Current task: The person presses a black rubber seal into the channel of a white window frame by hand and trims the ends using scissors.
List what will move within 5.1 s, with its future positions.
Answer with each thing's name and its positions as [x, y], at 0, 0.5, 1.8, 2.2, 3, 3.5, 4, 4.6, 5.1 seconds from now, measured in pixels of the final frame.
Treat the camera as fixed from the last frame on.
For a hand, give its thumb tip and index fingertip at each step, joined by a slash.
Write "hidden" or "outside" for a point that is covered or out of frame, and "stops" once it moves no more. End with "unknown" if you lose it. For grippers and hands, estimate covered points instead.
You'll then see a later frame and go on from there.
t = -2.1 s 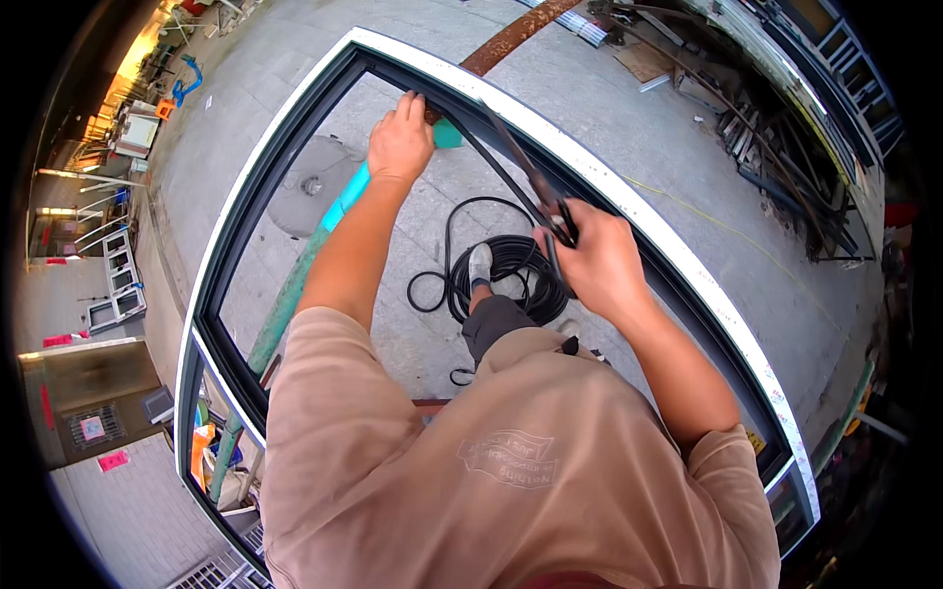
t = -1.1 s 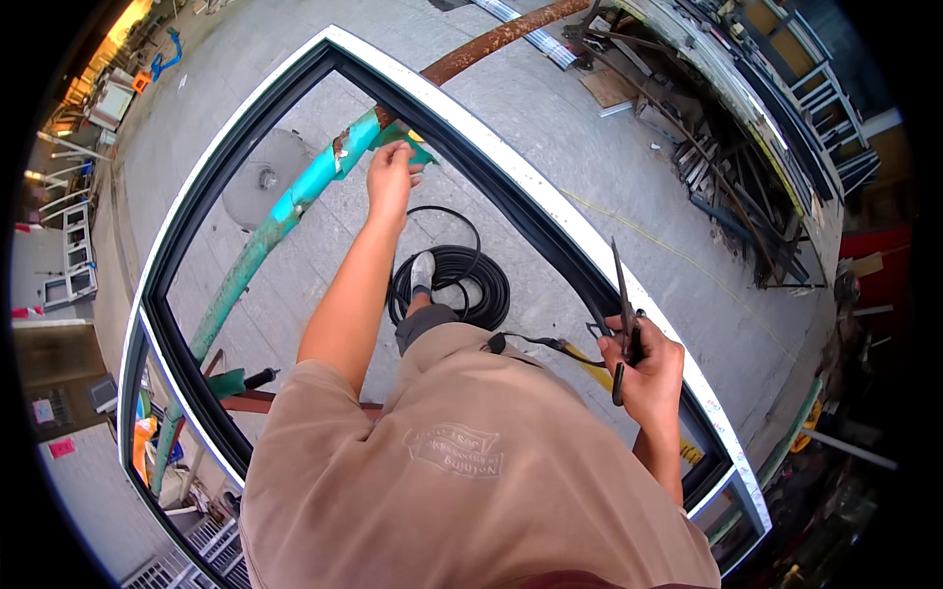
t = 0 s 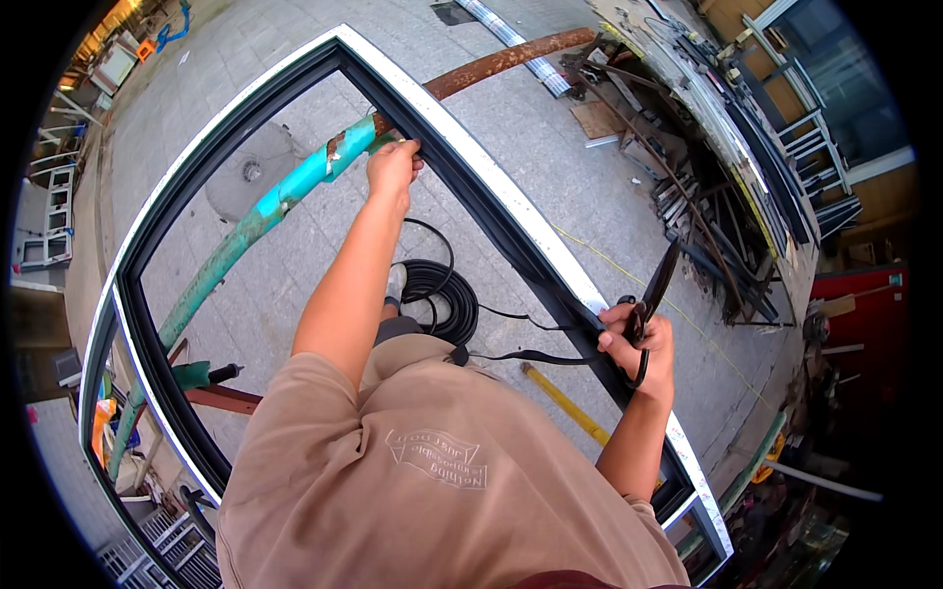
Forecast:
black rubber seal strip: [508, 239] [505, 233] [503, 227] [502, 231] [514, 250] [513, 251] [517, 255] [524, 259] [526, 263]
left hand: [416, 141]/[418, 147] [412, 136]/[414, 145] [396, 120]/[403, 135] [397, 125]/[406, 137] [426, 153]/[426, 161] [422, 146]/[424, 155] [434, 163]/[437, 173] [442, 173]/[446, 185] [453, 185]/[458, 202]

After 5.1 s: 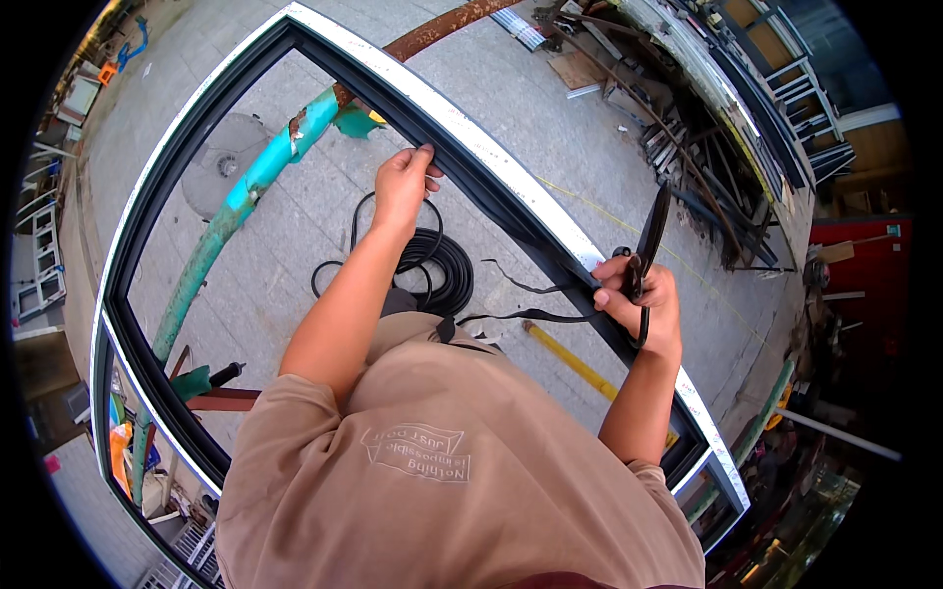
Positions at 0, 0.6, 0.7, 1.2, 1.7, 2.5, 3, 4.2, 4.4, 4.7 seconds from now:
large black scissors: [641, 262] [634, 264] [633, 263] [632, 263] [630, 265] [625, 269] [624, 269] [615, 269] [612, 269] [607, 265]
black rubber seal strip: [511, 219] [515, 223] [515, 223] [512, 219] [512, 216] [521, 230] [527, 234] [539, 251] stops
left hand: [425, 147]/[433, 164] [442, 158]/[444, 176] [442, 157]/[444, 178] [432, 150]/[433, 171] [427, 152]/[431, 172] [453, 170]/[452, 192] [466, 185]/[464, 207] [491, 212]/[490, 230] [488, 211]/[486, 231] [483, 208]/[486, 230]

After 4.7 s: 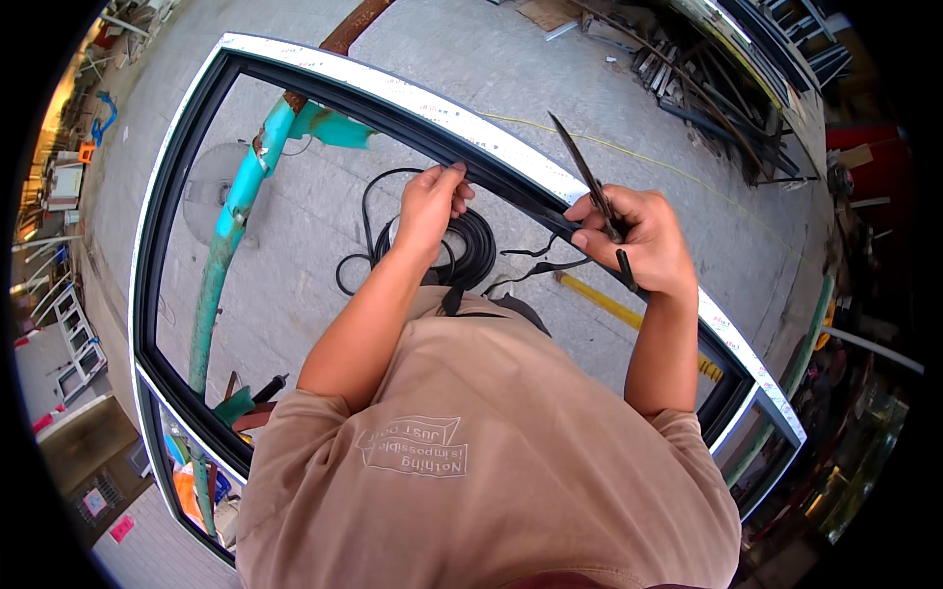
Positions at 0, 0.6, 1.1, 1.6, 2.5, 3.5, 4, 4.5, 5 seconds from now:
large black scissors: [598, 199] [495, 206] [446, 219] [407, 274] [457, 178] [599, 164] [743, 239] stops
black rubber seal strip: [520, 193] [501, 173] hidden hidden [485, 179] [471, 187] [486, 202] [491, 206] [493, 212]
left hand: [461, 168]/[471, 189] [479, 169]/[499, 178] [470, 169]/[490, 165] [465, 172]/[486, 174] [464, 165]/[483, 170] [446, 158]/[465, 161] [447, 130]/[453, 141] [466, 131]/[461, 144] [465, 138]/[460, 145]
right hand: [583, 243]/[579, 220] [551, 228]/[553, 217] [528, 237]/[523, 227] [506, 267]/[495, 259] [549, 335]/[557, 315] [642, 246]/[665, 238] [721, 269]/[733, 272] stops

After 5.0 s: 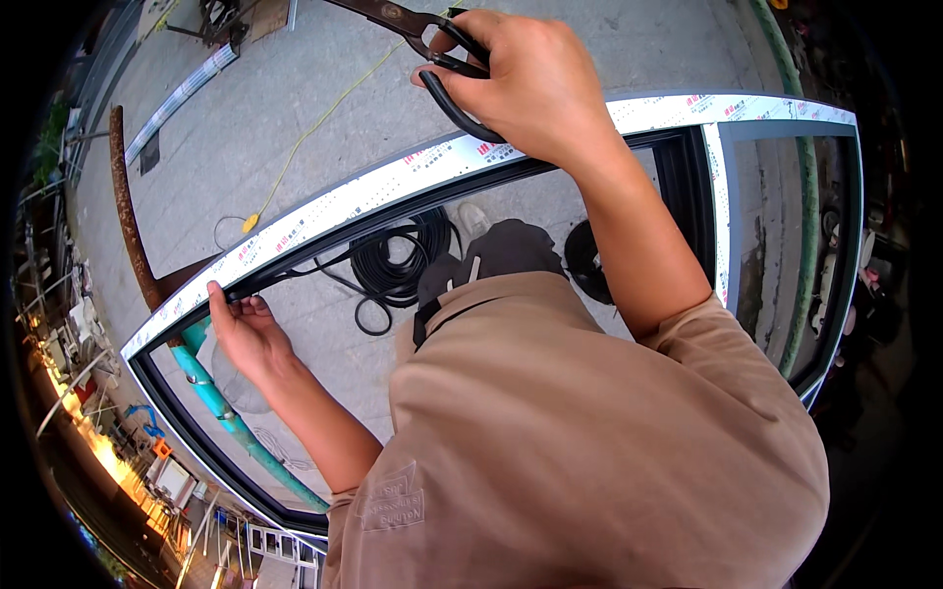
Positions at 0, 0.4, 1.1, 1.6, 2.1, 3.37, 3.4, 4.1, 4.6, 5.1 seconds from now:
large black scissors: [410, 25] [284, 168] outside [913, 328] [761, 106] [771, 109] stops
black rubber seal strip: [287, 274] hidden hidden [296, 256] [298, 262] [288, 269] [289, 273] [301, 276] [319, 271] [398, 234]
left hand: [208, 286]/[220, 281] [208, 278]/[222, 275] [205, 258]/[221, 264] [199, 264]/[214, 263] [197, 275]/[208, 274] [226, 278]/[238, 282] [229, 281]/[240, 283] [225, 295]/[236, 292] [256, 281]/[265, 275] [208, 321]/[216, 304]
right hand: [433, 76]/[466, 52] outside/[397, 410] outside [824, 413]/[807, 325] [770, 131]/[774, 95] [452, 303]/[433, 248] [431, 295]/[412, 239] [350, 226]/[362, 249] [327, 254]/[337, 268] [600, 167]/[600, 174]

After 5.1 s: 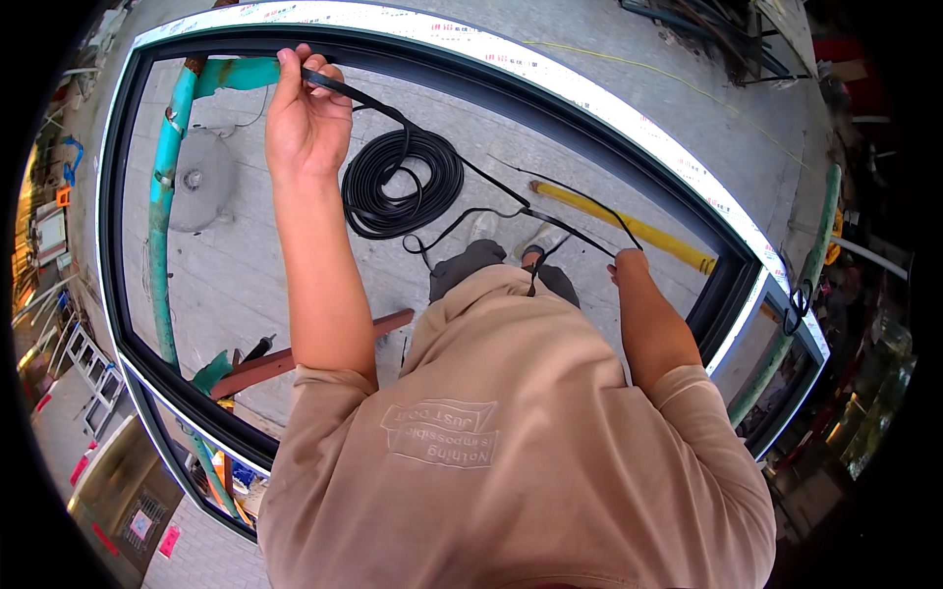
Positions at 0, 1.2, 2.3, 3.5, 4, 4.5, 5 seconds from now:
black rubber seal strip: [464, 162] [451, 142] [545, 150] [541, 145] [539, 143] [530, 139] [527, 139]
left hand: [282, 56]/[309, 49] [297, 44]/[319, 44] [392, 74]/[394, 80] [370, 61]/[378, 73] [359, 58]/[371, 70] [343, 57]/[357, 67] [325, 61]/[347, 68]
right hand: [618, 251]/[614, 256] [546, 248]/[556, 247] [686, 200]/[689, 206] stops

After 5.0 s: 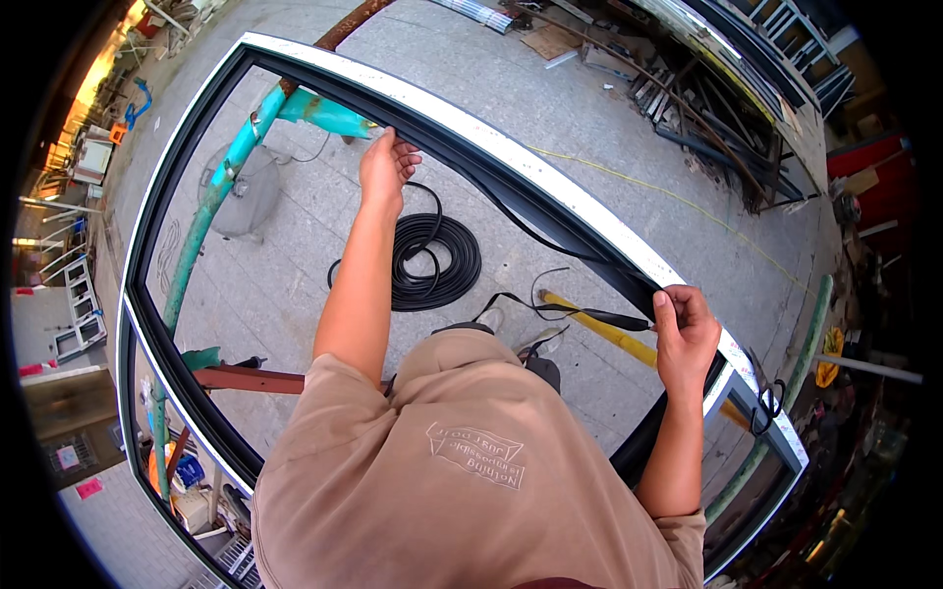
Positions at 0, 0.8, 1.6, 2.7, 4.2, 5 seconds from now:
black rubber seal strip: [530, 233] [568, 240] [564, 228] [584, 252] [569, 238] [576, 245]
left hand: [392, 130]/[407, 142] [465, 171]/[471, 185] [462, 161]/[468, 177] [508, 200]/[505, 218] [456, 170]/[472, 191] [481, 186]/[484, 205]

